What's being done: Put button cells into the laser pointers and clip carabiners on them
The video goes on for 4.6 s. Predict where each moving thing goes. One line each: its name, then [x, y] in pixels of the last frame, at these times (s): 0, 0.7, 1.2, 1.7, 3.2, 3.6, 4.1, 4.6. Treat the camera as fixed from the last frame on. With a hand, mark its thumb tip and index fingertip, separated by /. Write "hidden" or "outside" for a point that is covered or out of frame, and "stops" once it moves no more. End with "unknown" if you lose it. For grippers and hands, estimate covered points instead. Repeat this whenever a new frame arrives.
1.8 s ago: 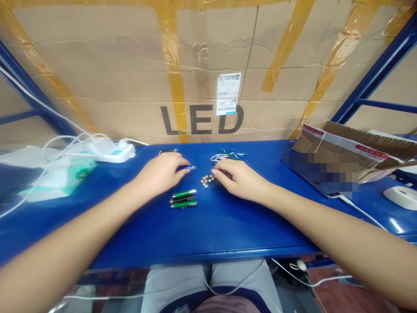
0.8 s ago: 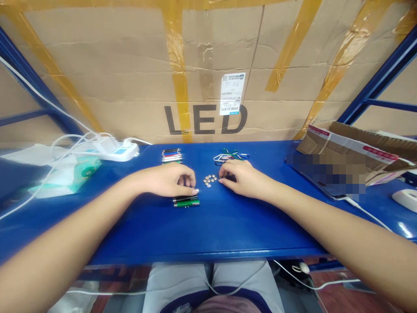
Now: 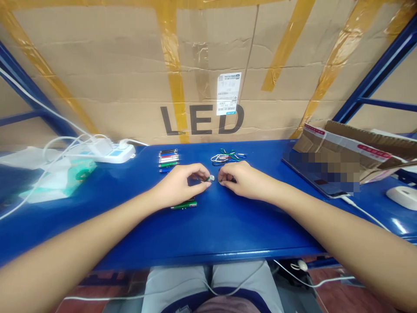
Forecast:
silver button cell: hidden [218, 183] [213, 171] [214, 167] hidden hidden hidden hidden
silver button cell: hidden hidden hidden hidden hidden [214, 180] [215, 178] [217, 166]
left hand: [211, 184]/[211, 180] [209, 179]/[207, 173] [212, 181]/[210, 175] [211, 181]/[212, 176] [207, 177]/[208, 172] [207, 178]/[209, 173] [210, 181]/[212, 176] [213, 181]/[212, 174]
right hand: [225, 181]/[220, 184] [220, 186]/[220, 187] [215, 171]/[216, 172] [213, 168]/[215, 167] [219, 184]/[213, 181] [219, 181]/[213, 179] [218, 178]/[216, 179] [216, 167]/[218, 171]

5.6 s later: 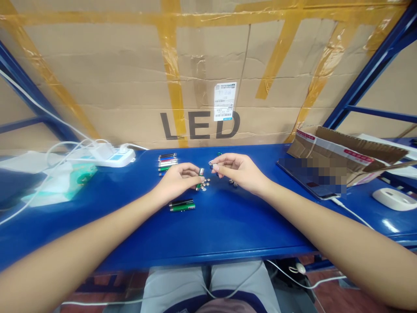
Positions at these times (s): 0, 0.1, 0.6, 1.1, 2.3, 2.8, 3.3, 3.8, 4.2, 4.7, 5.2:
silver button cell: [212, 166] [212, 167] [207, 178] [206, 178] hidden hidden hidden hidden hidden hidden hidden
silver button cell: hidden hidden hidden hidden hidden hidden hidden hidden [208, 185] [208, 182] [210, 171]
left hand: [206, 179]/[201, 173] [205, 180]/[201, 174] [209, 186]/[208, 178] [209, 184]/[207, 177] [203, 177]/[200, 171] [205, 180]/[202, 174] [207, 184]/[207, 181] [207, 183]/[205, 177] stops
right hand: [212, 169]/[211, 165] [212, 170]/[211, 166] [208, 183]/[203, 176] [213, 180]/[207, 178] [209, 190]/[204, 189] [210, 183]/[209, 185] [209, 179]/[212, 178] [213, 179]/[210, 180] [211, 187]/[208, 183] [212, 184]/[211, 183] [210, 173]/[210, 173]

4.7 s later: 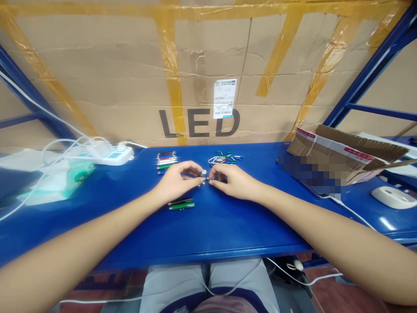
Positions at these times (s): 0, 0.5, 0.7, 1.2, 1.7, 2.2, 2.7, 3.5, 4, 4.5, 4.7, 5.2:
green laser pointer: [198, 173] [198, 175] [200, 177] [201, 179] [200, 176] [200, 175] [202, 177] [201, 183] [200, 181] [209, 182] [205, 183] [207, 191]
silver button cell: [208, 180] [209, 169] [208, 172] [208, 173] hidden hidden hidden hidden hidden hidden hidden hidden
silver pointer end cap: hidden hidden hidden hidden [228, 179] [216, 175] [209, 172] [213, 179] [211, 178] [213, 180] [213, 181] [216, 183]
left hand: [205, 180]/[203, 174] [206, 181]/[204, 175] [206, 182]/[206, 177] [207, 183]/[207, 179] [207, 180]/[205, 175] [207, 181]/[205, 176] [210, 181]/[209, 177] [212, 184]/[214, 186] [209, 182]/[211, 184] [208, 188]/[211, 184] [210, 185]/[214, 184] [217, 185]/[218, 189]
right hand: [212, 182]/[211, 181] [210, 171]/[210, 171] [208, 174]/[208, 172] [209, 170]/[208, 174] [230, 181]/[230, 181] [216, 175]/[216, 177] [211, 171]/[211, 171] [210, 180]/[225, 184] [207, 170]/[221, 182] [209, 170]/[226, 185] [208, 169]/[224, 184] [220, 176]/[232, 189]

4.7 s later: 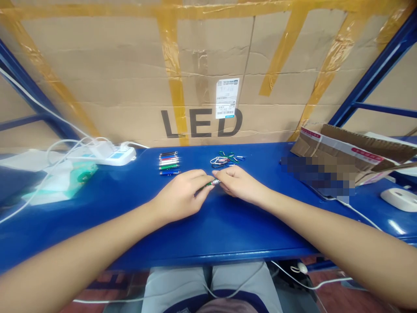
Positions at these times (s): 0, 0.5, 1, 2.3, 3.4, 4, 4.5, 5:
green laser pointer: [208, 184] [212, 193] [211, 196] [175, 166] [171, 166] stops
black laser pointer: [186, 202] [186, 202] [186, 202] [186, 202] [187, 197] [185, 188] [171, 142] [189, 163]
green laser pointer: [186, 207] [186, 207] [186, 207] [186, 207] [189, 202] [188, 193] stops
left hand: [213, 186]/[217, 185] [221, 186]/[221, 190] [223, 192]/[224, 195] [169, 170]/[172, 169] [187, 206]/[188, 198] [189, 197]/[186, 191] [171, 133]/[173, 134] [196, 159]/[196, 155]
right hand: [211, 170]/[228, 185] [223, 178]/[236, 190] [221, 181]/[235, 196] [217, 180]/[229, 188] [219, 183]/[213, 178] [214, 183]/[214, 182] [221, 180]/[218, 181] [223, 181]/[219, 181]

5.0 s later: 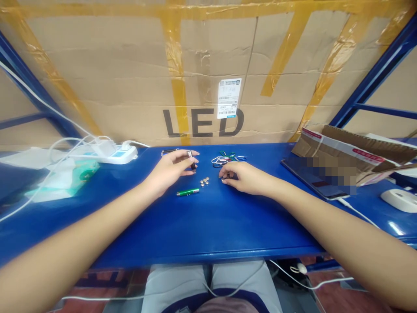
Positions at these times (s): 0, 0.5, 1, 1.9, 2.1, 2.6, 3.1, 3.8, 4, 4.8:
black laser pointer: [192, 161] [199, 167] [204, 175] [205, 177] [205, 179] [206, 181] [206, 178] [207, 182] [202, 169] [201, 173]
silver button cell: hidden hidden [215, 170] [212, 173] [211, 178] [213, 181] [212, 178] [213, 183] [207, 181] [218, 168]
left hand: [199, 157]/[199, 154] [207, 166]/[205, 163] [212, 180]/[212, 176] [215, 183]/[214, 180] [217, 185]/[216, 181] [216, 187]/[216, 184] [214, 183]/[215, 179] [207, 176]/[212, 177] [201, 168]/[206, 166] [208, 176]/[209, 171]
right hand: [225, 180]/[220, 180] [224, 180]/[223, 182] [219, 170]/[216, 172] [215, 175]/[212, 172] [214, 182]/[210, 177] [216, 187]/[209, 181] [217, 185]/[214, 177] [213, 179]/[207, 182] [214, 177]/[209, 177] [219, 167]/[212, 164]

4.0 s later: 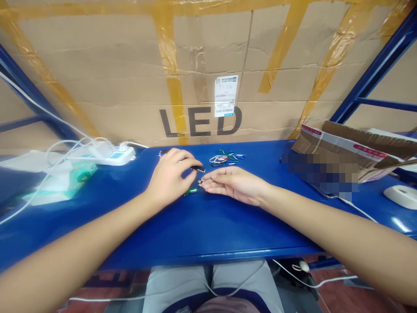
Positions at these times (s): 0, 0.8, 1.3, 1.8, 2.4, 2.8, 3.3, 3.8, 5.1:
black laser pointer: [197, 169] [196, 173] [203, 175] [203, 176] [201, 178] [201, 180] [203, 179] [203, 180] [198, 170]
silver button cell: [203, 181] [212, 168] [213, 162] [213, 162] [206, 174] [207, 177] [208, 178] [209, 179] hidden
left hand: [196, 168]/[201, 166] [203, 176]/[204, 171] [208, 179]/[210, 174] [208, 179]/[213, 175] [209, 182]/[210, 178] [209, 184]/[210, 180] [208, 183]/[210, 178] [210, 183]/[213, 180] [209, 178]/[205, 172]
right hand: [209, 177]/[204, 177] [212, 167]/[206, 164] [215, 161]/[213, 159] [213, 162]/[213, 162] [207, 182]/[206, 175] [207, 183]/[205, 177] [209, 183]/[208, 176] [214, 182]/[210, 175] [215, 187]/[212, 188]

